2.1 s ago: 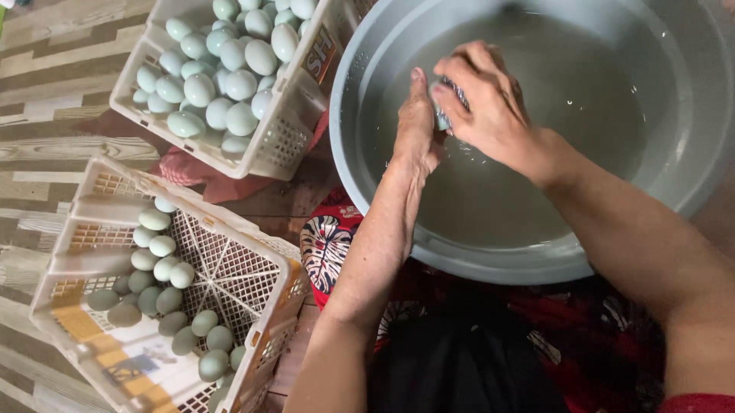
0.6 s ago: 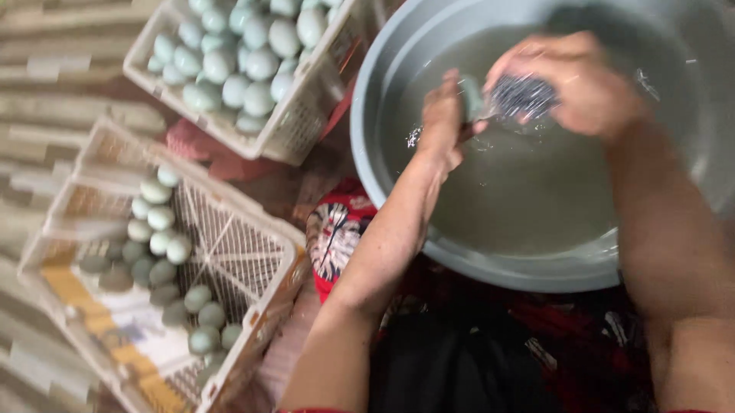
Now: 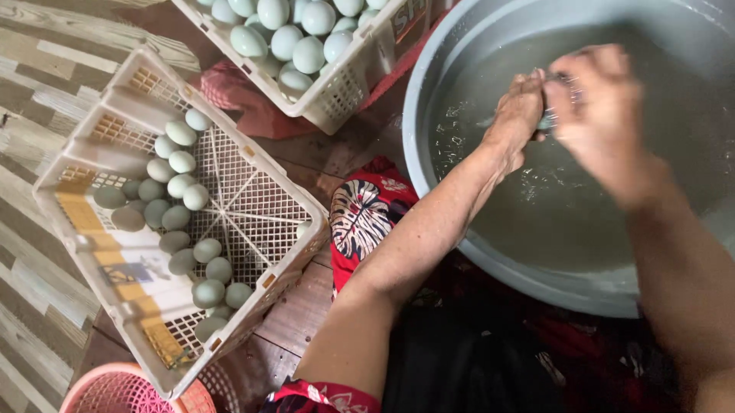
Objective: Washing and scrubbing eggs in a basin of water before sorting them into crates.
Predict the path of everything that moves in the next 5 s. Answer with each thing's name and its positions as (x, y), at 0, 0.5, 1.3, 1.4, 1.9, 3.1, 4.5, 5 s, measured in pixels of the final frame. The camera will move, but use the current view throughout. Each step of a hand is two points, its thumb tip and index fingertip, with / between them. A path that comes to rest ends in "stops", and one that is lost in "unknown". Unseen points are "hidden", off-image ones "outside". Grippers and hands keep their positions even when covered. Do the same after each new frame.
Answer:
steel wool scrubber: (558, 99) (602, 94) (599, 102) (600, 103) (604, 108) (568, 153) hidden hidden
pale blue-green egg: (544, 117) (550, 104) (563, 110) (565, 110) (578, 110) hidden hidden hidden
left hand: (535, 73)/(549, 88) (535, 73)/(550, 86) (574, 77)/(563, 91) (581, 81)/(565, 92) (595, 109)/(579, 84) (338, 88)/(339, 86) (162, 171)/(151, 167) (199, 193)/(185, 179)
right hand: (567, 73)/(564, 63) (607, 91)/(601, 90) (605, 104)/(599, 109) (603, 106)/(599, 113) (598, 115)/(599, 109) (558, 153)/(561, 146) unknown

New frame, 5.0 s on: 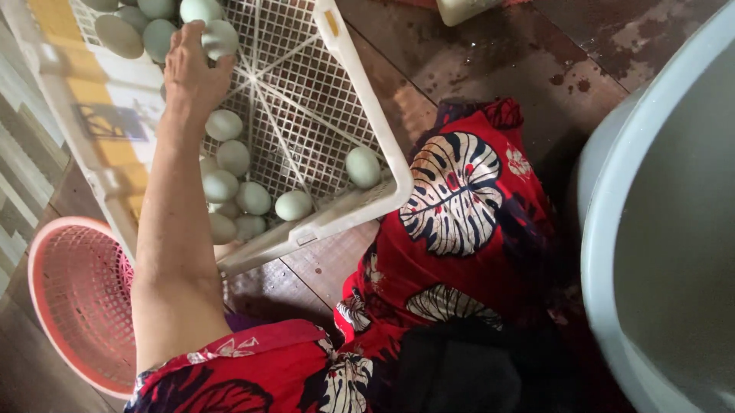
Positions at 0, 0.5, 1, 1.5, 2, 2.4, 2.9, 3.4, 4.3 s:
pale blue-green egg: (219, 40) (217, 53) (205, 52) outside outside outside outside outside outside
left hand: (224, 56)/(206, 27) (230, 65)/(202, 41) (192, 39)/(190, 15) outside outside outside outside outside outside

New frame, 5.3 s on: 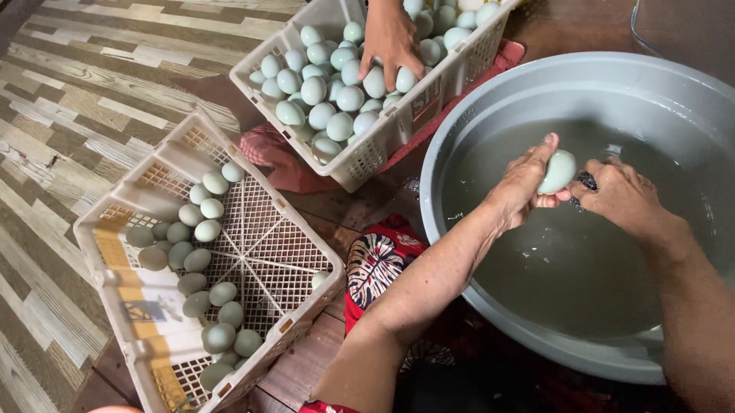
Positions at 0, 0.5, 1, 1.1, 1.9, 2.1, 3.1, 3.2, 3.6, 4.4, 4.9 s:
steel wool scrubber: (583, 185) (584, 186) (583, 186) (583, 186) (582, 185) (581, 186) (571, 192) (577, 171) (571, 147) (585, 165) (574, 147)
pale blue-green egg: (557, 172) (558, 173) (558, 173) (558, 172) (556, 173) (554, 173) (541, 161) (536, 160) (541, 175) (544, 167) (549, 178)
left hand: (552, 135)/(564, 157) (556, 139)/(566, 157) (558, 139)/(565, 159) (558, 139)/(565, 158) (554, 138)/(561, 159) (553, 139)/(561, 157) (523, 128)/(542, 153) (519, 127)/(534, 154) (533, 142)/(553, 162) (529, 133)/(553, 164) (547, 147)/(560, 166)
right hand: (577, 189)/(586, 181) (574, 191)/(587, 183) (576, 191)/(587, 178) (575, 191)/(588, 178) (575, 194)/(577, 191) (571, 192)/(582, 185) (561, 198)/(570, 184) (569, 166)/(579, 152) (555, 146)/(562, 127) (573, 164)/(578, 144) (563, 144)/(565, 135)

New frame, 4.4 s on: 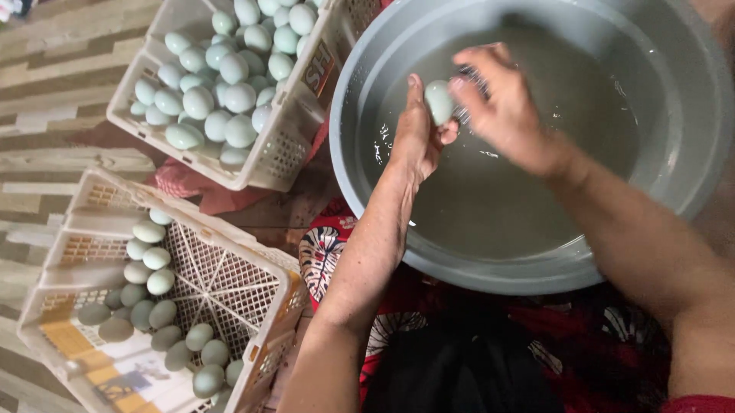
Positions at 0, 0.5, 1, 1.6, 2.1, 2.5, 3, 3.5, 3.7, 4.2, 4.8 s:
steel wool scrubber: (467, 89) (455, 73) (488, 104) (495, 107) (496, 112) (495, 113) (494, 112) (493, 113) (493, 113) (494, 116) (472, 99)
left hand: (410, 75)/(445, 96) (431, 83)/(453, 96) (426, 65)/(457, 86) (422, 70)/(447, 87) (425, 71)/(449, 85) (426, 71)/(449, 88) (427, 70)/(449, 87) (429, 70)/(450, 88) (430, 70)/(451, 87) (431, 71)/(454, 88) (407, 72)/(439, 86)
right hand: (457, 93)/(453, 71) (444, 75)/(442, 65) (488, 112)/(496, 108) (495, 117)/(505, 121) (498, 121)/(509, 128) (498, 120)/(501, 122) (496, 123)/(500, 115) (498, 125)/(507, 121) (498, 124)/(500, 118) (498, 129)/(502, 121) (468, 82)/(467, 73)

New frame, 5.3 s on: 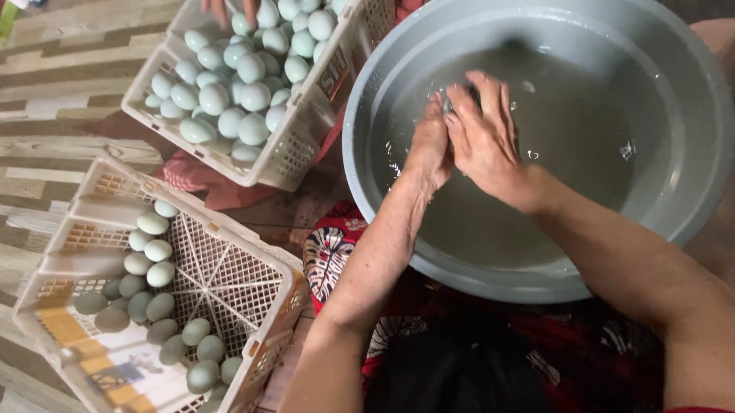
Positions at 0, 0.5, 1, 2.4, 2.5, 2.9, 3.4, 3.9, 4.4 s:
steel wool scrubber: (469, 96) (470, 92) hidden hidden hidden hidden hidden (504, 99) (525, 93)
pale blue-green egg: (447, 108) (456, 129) (457, 121) (453, 120) (454, 115) (461, 118) (454, 119) (459, 123) (459, 117)
left hand: (437, 94)/(460, 99) (442, 102)/(465, 115) (441, 103)/(467, 118) (423, 89)/(455, 99) (426, 85)/(462, 101) (445, 93)/(469, 113) (432, 95)/(459, 106) (446, 99)/(466, 102) (437, 87)/(466, 101)
right hand: (453, 101)/(454, 82) (463, 96)/(462, 76) (465, 93)/(466, 75) (507, 129)/(510, 128) (508, 134)/(511, 129) (474, 93)/(472, 84) (546, 134)/(532, 109) (508, 76)/(496, 78) (528, 72)/(521, 74)

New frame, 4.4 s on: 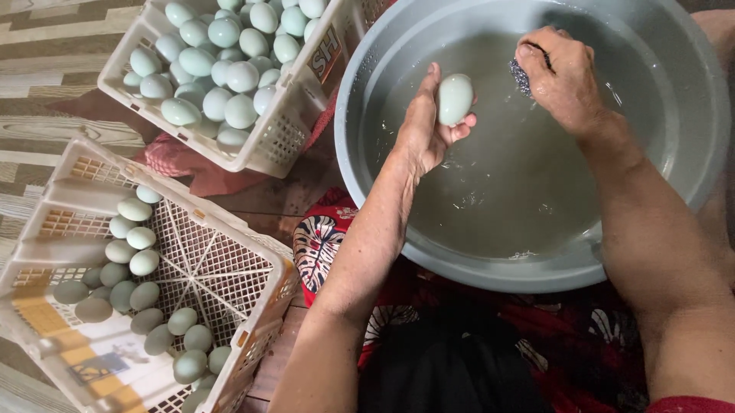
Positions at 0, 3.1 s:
steel wool scrubber: (523, 73) (538, 146)
left hand: (432, 66)/(462, 82) (261, 60)/(265, 59)
right hand: (527, 51)/(519, 53) (530, 136)/(522, 119)

